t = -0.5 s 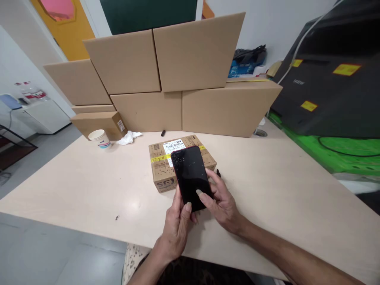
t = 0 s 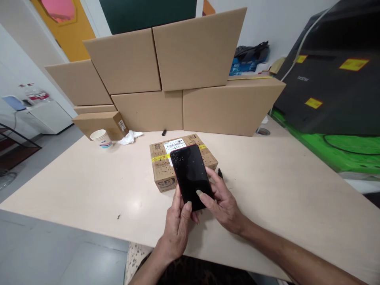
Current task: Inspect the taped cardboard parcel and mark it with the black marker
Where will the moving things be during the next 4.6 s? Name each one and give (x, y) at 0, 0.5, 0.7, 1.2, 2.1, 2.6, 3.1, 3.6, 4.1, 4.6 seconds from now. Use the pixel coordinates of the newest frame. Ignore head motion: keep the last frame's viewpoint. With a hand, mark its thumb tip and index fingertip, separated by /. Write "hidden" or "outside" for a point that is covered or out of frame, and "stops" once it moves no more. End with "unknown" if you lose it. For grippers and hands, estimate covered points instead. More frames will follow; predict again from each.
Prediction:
red-edged smartphone: (192, 178) (192, 178) (192, 178) (191, 177) (245, 161) (248, 160) (246, 158) stops
cardboard parcel with yellow tape: (173, 162) (173, 162) (173, 162) (173, 162) (173, 162) (173, 162) (173, 162) (173, 162) (172, 155) (174, 147)
left hand: (188, 201)/(182, 180) (187, 200)/(182, 179) (187, 200)/(181, 179) (186, 200)/(180, 179) (190, 208)/(186, 184) (192, 210)/(189, 187) (194, 214)/(193, 192) (145, 189)/(140, 174) (154, 168)/(149, 148) (138, 142)/(156, 138)
right hand: (201, 193)/(199, 166) (200, 193)/(198, 167) (199, 194)/(198, 165) (199, 195)/(199, 166) (247, 166)/(252, 167) (248, 166)/(258, 167) (268, 178)/(270, 169) (242, 168)/(246, 161) (212, 156)/(203, 150) (217, 161)/(213, 146)

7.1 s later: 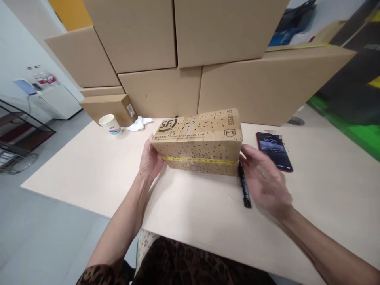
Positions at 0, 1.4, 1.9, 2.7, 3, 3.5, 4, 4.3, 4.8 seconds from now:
cardboard parcel with yellow tape: (199, 142) (207, 140) (205, 144) (216, 152) (210, 149) (214, 146) (214, 136) (204, 150) (195, 164)
left hand: (153, 132)/(162, 133) (165, 139)/(169, 137) (165, 147)/(165, 127) (171, 147)/(171, 133) (172, 145)/(173, 134) (162, 140)/(173, 133) (171, 147)/(174, 134) (152, 132)/(172, 133) (128, 138)/(147, 124)
right hand: (258, 169)/(245, 147) (243, 156)/(234, 145) (244, 165)/(237, 142) unknown

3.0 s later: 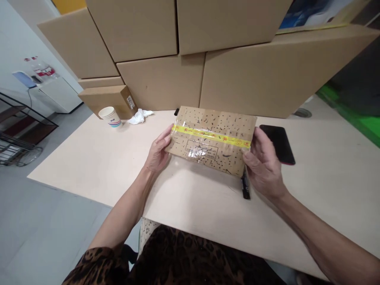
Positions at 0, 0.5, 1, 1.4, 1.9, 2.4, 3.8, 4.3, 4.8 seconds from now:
cardboard parcel with yellow tape: (211, 141) (215, 137) (215, 128) (204, 142) (196, 155) (186, 157) (219, 127) (219, 133) (218, 132)
left hand: (172, 137)/(174, 126) (162, 132)/(174, 125) (171, 139)/(175, 126) (153, 124)/(173, 125) (127, 130)/(147, 116) (147, 127)/(157, 128) (166, 130)/(171, 139) (184, 140)/(179, 157) (193, 154)/(195, 136)
right hand: (244, 154)/(252, 125) (237, 163)/(262, 122) (246, 146)/(254, 123) (244, 149)/(251, 122) (233, 148)/(228, 158) (225, 156)/(223, 176) (272, 137)/(251, 137) (252, 140)/(239, 141) (252, 147)/(232, 134)

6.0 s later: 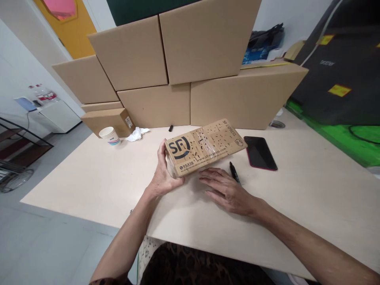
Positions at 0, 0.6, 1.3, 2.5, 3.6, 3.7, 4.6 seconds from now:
red-edged smartphone: (260, 153) (260, 153) (260, 153) (260, 153) (254, 148) (254, 150) (242, 185)
cardboard parcel with yellow tape: (204, 148) (197, 147) (199, 147) (197, 145) (204, 150) (204, 150) (198, 149)
black marker: (235, 174) (237, 183) (262, 188) (223, 208) (212, 214) stops
left hand: (190, 179)/(165, 138) (181, 177)/(159, 136) (182, 177)/(160, 137) (182, 173)/(159, 135) (184, 177)/(164, 138) stops
right hand: (207, 190)/(197, 181) (244, 182)/(226, 181) (235, 175)/(234, 177) (231, 198)/(211, 197) (243, 153)/(266, 143) unknown

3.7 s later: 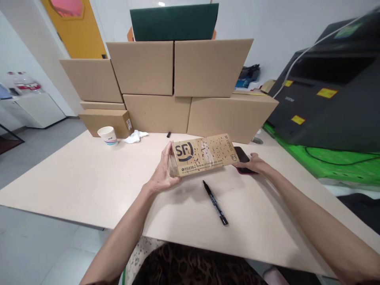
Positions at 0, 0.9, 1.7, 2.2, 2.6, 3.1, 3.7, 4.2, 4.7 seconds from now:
red-edged smartphone: (241, 160) (239, 182) (205, 179) (218, 172) (257, 160) (248, 164) (246, 164) (251, 164) (251, 164)
cardboard parcel with yellow tape: (204, 155) (198, 154) (204, 152) (197, 154) (201, 153) (200, 153) (199, 151) (188, 153) (194, 156)
left hand: (183, 180)/(169, 141) (185, 179)/(168, 141) (185, 178)/(169, 141) (184, 178)/(169, 141) (185, 178)/(168, 140) (183, 177)/(167, 140) (185, 176)/(166, 139) (167, 152)/(154, 144) unknown

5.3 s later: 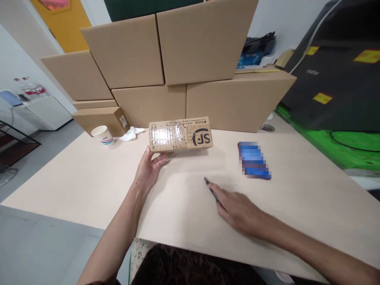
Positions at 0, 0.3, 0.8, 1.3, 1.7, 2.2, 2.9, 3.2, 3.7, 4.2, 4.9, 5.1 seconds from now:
cardboard parcel with yellow tape: (180, 135) (182, 137) (186, 140) (183, 148) (185, 142) (188, 146) (188, 140) (189, 137) (193, 143) (192, 137) (208, 140) (210, 139)
black marker: (213, 192) (220, 150) (221, 147) (223, 142) (223, 142) (223, 142) (223, 142) (223, 142) (223, 142) (223, 142) hidden hidden
left hand: (151, 145)/(158, 144) (152, 146)/(158, 143) (159, 155)/(149, 137) (154, 147)/(157, 142) (150, 154)/(148, 134) (159, 152)/(163, 139) (169, 157)/(166, 143) (161, 150)/(173, 154) (165, 157)/(164, 141) (176, 169)/(175, 144) (183, 179)/(181, 150) (184, 172)/(180, 147)
right hand: (217, 203)/(206, 186) (217, 155)/(214, 144) (214, 150)/(215, 133) (210, 150)/(209, 143) (225, 138)/(216, 134) (222, 139)/(213, 136) (236, 130)/(215, 131) (240, 138)/(225, 125) (223, 137)/(219, 133) (209, 150)/(204, 148) (225, 137)/(217, 141) (224, 137)/(214, 140)

